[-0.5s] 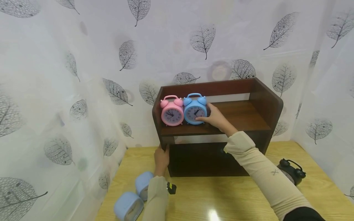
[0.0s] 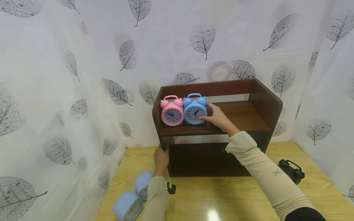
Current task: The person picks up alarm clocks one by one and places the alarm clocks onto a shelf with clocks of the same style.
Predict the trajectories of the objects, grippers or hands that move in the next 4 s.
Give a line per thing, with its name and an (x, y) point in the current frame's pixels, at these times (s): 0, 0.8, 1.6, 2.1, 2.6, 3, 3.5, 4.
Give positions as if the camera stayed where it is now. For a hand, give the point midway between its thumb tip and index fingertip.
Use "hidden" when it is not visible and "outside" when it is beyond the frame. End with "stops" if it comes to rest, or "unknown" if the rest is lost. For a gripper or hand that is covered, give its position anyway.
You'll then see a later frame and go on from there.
right hand: (201, 110) (205, 111) (237, 133) (267, 149) (293, 159) (299, 161) (294, 164) (286, 164)

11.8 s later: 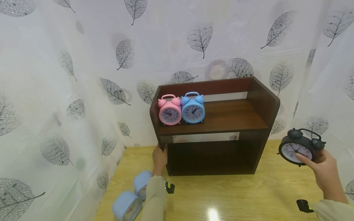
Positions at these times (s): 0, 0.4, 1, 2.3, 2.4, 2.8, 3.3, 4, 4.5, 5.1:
black twin-bell alarm clock: hidden hidden (278, 127) (236, 116) (234, 116) (231, 115) (227, 114) (222, 111) (220, 109) (218, 109)

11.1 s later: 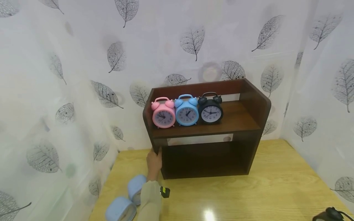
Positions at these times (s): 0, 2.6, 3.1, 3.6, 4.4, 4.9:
black twin-bell alarm clock: hidden hidden (313, 176) (300, 145) (266, 122) (248, 116)

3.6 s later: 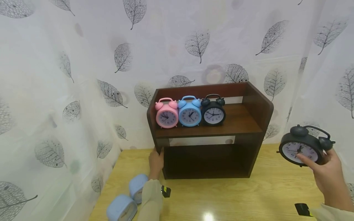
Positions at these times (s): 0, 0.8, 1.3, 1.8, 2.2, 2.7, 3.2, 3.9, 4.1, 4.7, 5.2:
black twin-bell alarm clock: (302, 149) (268, 124) (250, 118) (242, 117) (240, 116) (240, 117) (240, 116) (240, 114) stops
right hand: (305, 146) (270, 123) (253, 118) (246, 115) (246, 114) (246, 113) (248, 112) stops

